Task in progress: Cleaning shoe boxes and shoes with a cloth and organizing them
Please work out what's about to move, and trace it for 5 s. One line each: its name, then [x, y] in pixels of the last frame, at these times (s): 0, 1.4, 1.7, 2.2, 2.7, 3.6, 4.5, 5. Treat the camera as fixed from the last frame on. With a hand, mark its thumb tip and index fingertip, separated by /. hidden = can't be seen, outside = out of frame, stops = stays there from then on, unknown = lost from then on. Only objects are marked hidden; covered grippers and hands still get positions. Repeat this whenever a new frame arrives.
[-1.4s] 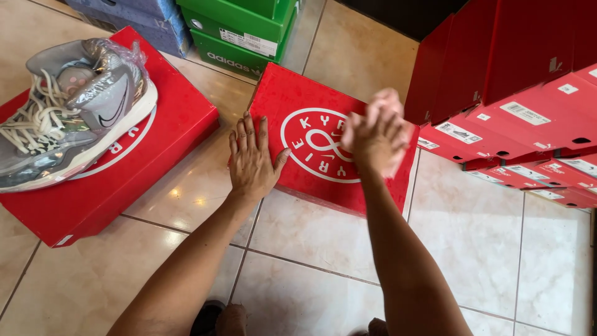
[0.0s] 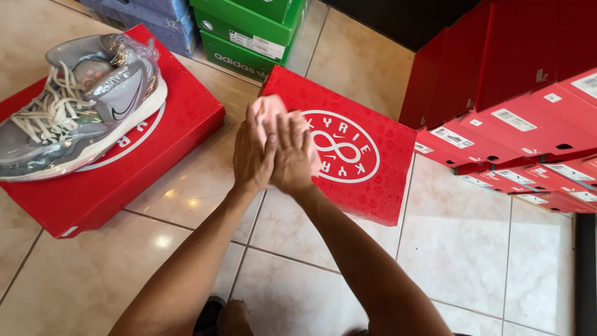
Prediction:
pink cloth: [278, 131] [390, 126] [369, 125] [332, 115] [301, 140] [422, 202] [362, 190] [367, 139]
red Kyrie shoe box: [334, 147] [327, 139] [328, 141] [333, 144] [335, 147] [336, 153] [332, 110] [344, 63]
left hand: [275, 136]/[251, 106] [287, 142]/[263, 118] [283, 138]/[263, 115] [281, 139]/[258, 113] [256, 122]/[240, 108] [265, 167]/[243, 150] [295, 174]/[281, 177] [295, 123]/[268, 127]
right hand: [268, 152]/[271, 123] [366, 121]/[378, 101] [344, 125]/[359, 103] [304, 99]/[311, 69] [287, 150]/[303, 120] [407, 212]/[422, 204] [356, 180]/[364, 178] [360, 134]/[372, 128]

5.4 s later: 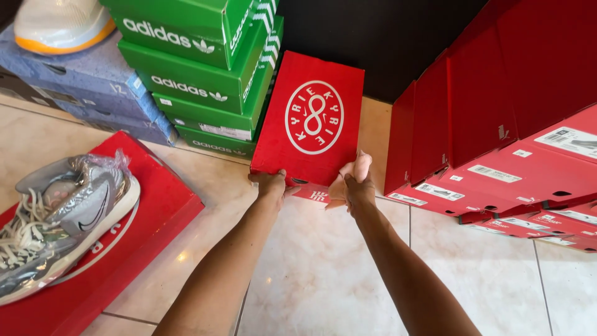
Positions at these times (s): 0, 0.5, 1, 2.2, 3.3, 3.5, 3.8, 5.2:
pink cloth: [349, 181] [346, 174] [345, 180] outside outside outside [369, 254] [368, 189]
red Kyrie shoe box: [312, 121] [307, 118] [305, 128] [301, 182] stops
red Kyrie shoe box: [89, 243] [89, 243] [89, 243] [111, 256] [274, 278] [315, 244] [312, 155] [313, 103]
gray plastic-wrapped Nike sneaker: [63, 224] [63, 224] [63, 224] [73, 260] [275, 307] [318, 248] [320, 134] [322, 65]
left hand: [278, 169]/[258, 173] [276, 167]/[257, 171] [280, 177]/[248, 181] outside/[18, 333] outside/[206, 296] [242, 311]/[234, 251] [252, 188]/[248, 161] [258, 122]/[257, 134]
right hand: [345, 173]/[355, 168] [345, 166]/[354, 162] [343, 170]/[355, 170] [159, 302]/[178, 289] unknown

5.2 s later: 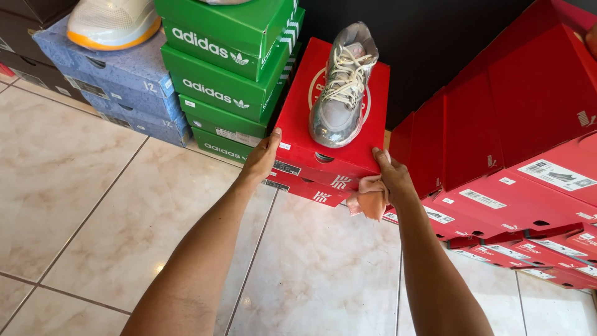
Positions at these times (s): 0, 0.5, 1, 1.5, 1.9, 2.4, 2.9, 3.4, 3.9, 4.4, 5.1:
pink cloth: [369, 198] [363, 199] [371, 192] [567, 255] outside outside outside outside outside outside outside
red Kyrie shoe box: [331, 117] [329, 120] [322, 108] stops
gray plastic-wrapped Nike sneaker: [343, 86] [342, 88] [325, 74] stops
red and orange multicolored sneaker: outside outside outside outside outside [583, 64] [544, 52] [542, 53] [513, 87] [535, 84] [565, 97]
left hand: [282, 127]/[276, 139] [278, 125]/[273, 138] [274, 207]/[266, 223] [320, 280]/[314, 271] [453, 294]/[442, 263] outside outside outside/[594, 29] [533, 13]/[504, 28] [561, 14]/[533, 30] outside/[592, 12]
right hand: [370, 149]/[382, 155] [370, 151]/[375, 162] [383, 162]/[384, 174] outside outside outside outside outside outside outside outside

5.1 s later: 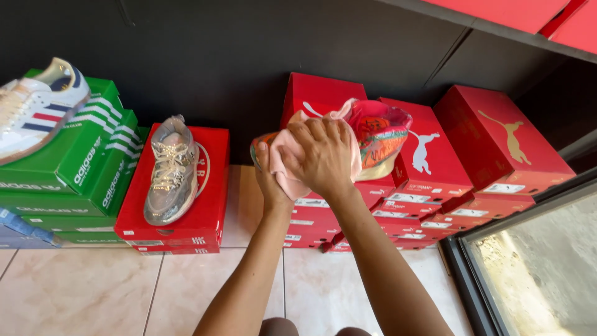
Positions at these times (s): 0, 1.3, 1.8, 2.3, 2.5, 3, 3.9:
pink cloth: [308, 154] [392, 219] [385, 266] [270, 323] [274, 308] [322, 288] [284, 326]
red and orange multicolored sneaker: [345, 145] [300, 248] [305, 286] [328, 318] [290, 303] [257, 331] [300, 335]
left hand: [263, 137]/[272, 142] [185, 257]/[203, 223] [204, 278]/[226, 248] [238, 295]/[254, 280] [202, 308]/[217, 287] outside/[193, 310] [241, 315]/[250, 292]
right hand: [281, 148]/[291, 126] [405, 201]/[391, 186] [391, 246]/[379, 252] [261, 314]/[258, 286] [274, 331]/[248, 319] [329, 288]/[321, 269] [278, 330]/[279, 292]

